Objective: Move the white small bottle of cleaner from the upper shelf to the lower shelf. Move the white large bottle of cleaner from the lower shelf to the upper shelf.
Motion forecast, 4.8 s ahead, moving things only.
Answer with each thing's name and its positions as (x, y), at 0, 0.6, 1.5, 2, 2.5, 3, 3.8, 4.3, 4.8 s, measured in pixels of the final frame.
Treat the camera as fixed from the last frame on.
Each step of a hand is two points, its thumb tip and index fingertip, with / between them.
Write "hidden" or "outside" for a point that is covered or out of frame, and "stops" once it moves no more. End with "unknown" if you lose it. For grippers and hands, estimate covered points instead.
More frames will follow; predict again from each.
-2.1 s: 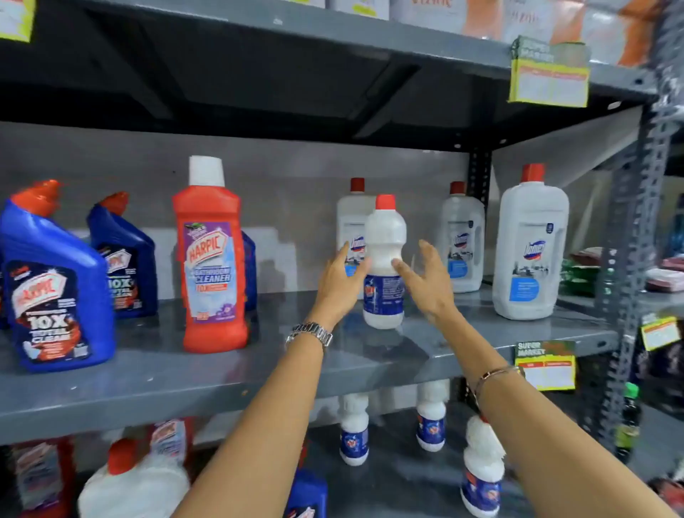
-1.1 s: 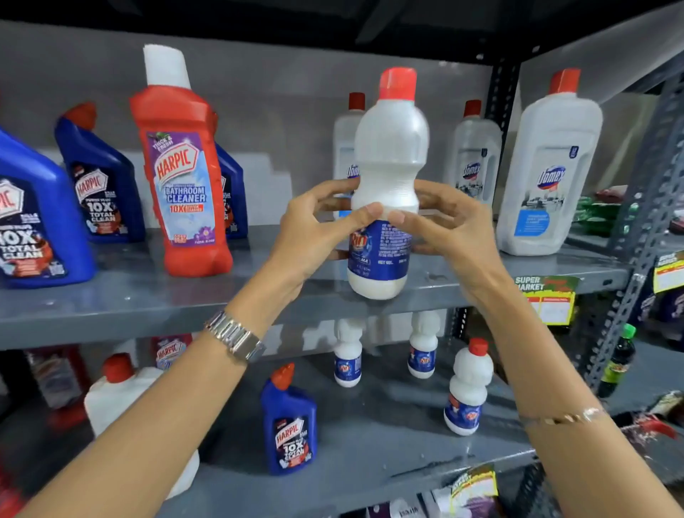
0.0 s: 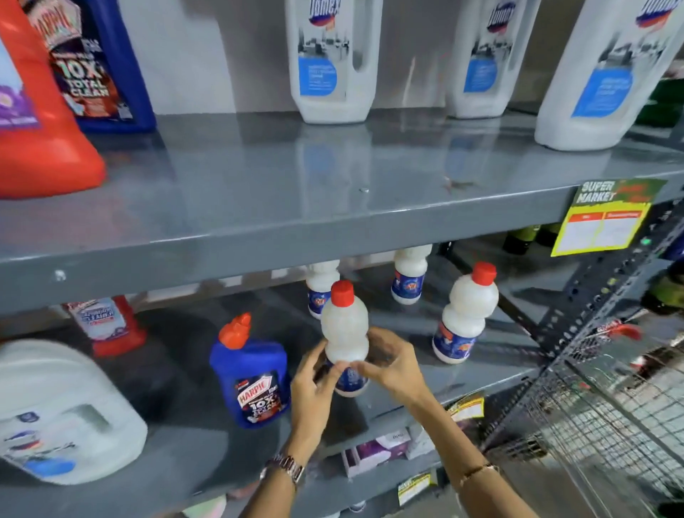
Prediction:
large white Domex cleaner bottle: (59, 414) (59, 414) (39, 412) (44, 409) outside outside outside outside outside
left hand: (344, 364)/(330, 338) (346, 365)/(332, 337) outside (13, 439)/outside outside unknown
right hand: (355, 366)/(359, 331) (353, 369)/(361, 334) (53, 433)/(75, 360) (43, 428)/(60, 368) outside/(13, 404) unknown

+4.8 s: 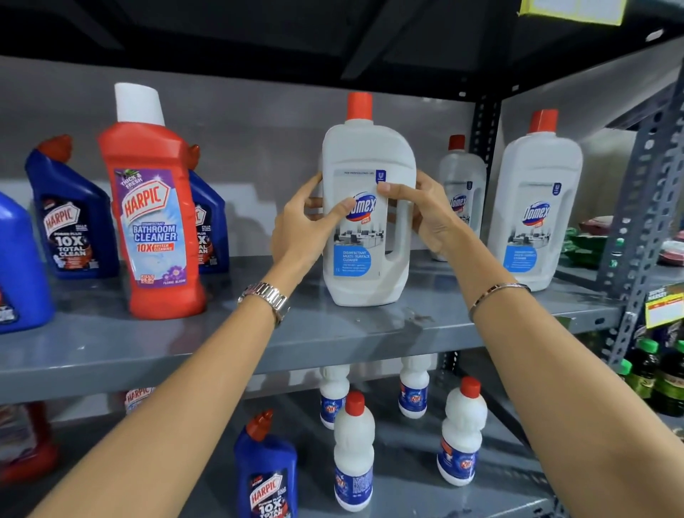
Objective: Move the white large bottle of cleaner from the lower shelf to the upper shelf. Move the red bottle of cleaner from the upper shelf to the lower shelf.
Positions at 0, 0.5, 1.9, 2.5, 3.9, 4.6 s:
red Harpic bathroom cleaner bottle: (153, 210) (153, 210) (152, 213) (68, 197) (74, 497) (72, 498)
left hand: (352, 195)/(322, 173) (354, 194)/(324, 172) (141, 210)/(133, 196) (60, 192)/(53, 172) (79, 513)/(71, 484) (83, 509)/(75, 479)
right hand: (376, 189)/(383, 174) (375, 189)/(382, 177) (155, 208)/(185, 190) (76, 190)/(114, 172) (93, 504)/(114, 468) (96, 500)/(120, 463)

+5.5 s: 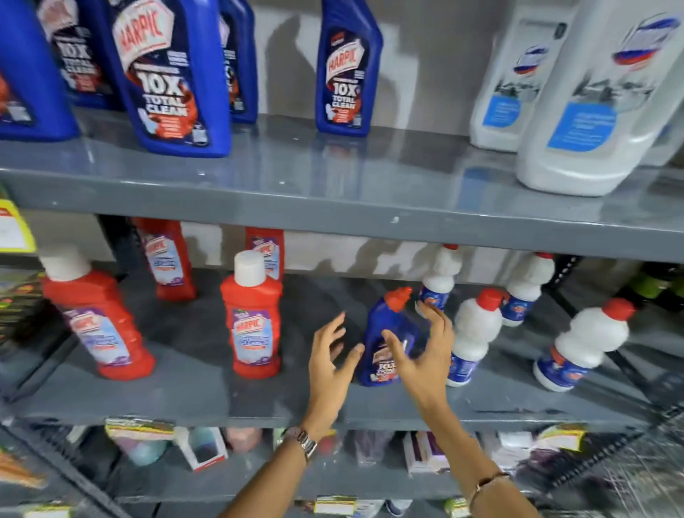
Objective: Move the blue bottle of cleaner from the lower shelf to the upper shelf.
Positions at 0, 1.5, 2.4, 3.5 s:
blue Harpic toilet cleaner bottle: (386, 341) (394, 337) (360, 38) (349, 47)
left hand: (362, 346)/(347, 315) (366, 346)/(360, 300) (327, 6)/outside (311, 22)/outside
right hand: (387, 331)/(418, 305) (417, 334)/(441, 281) outside (361, 1)/outside

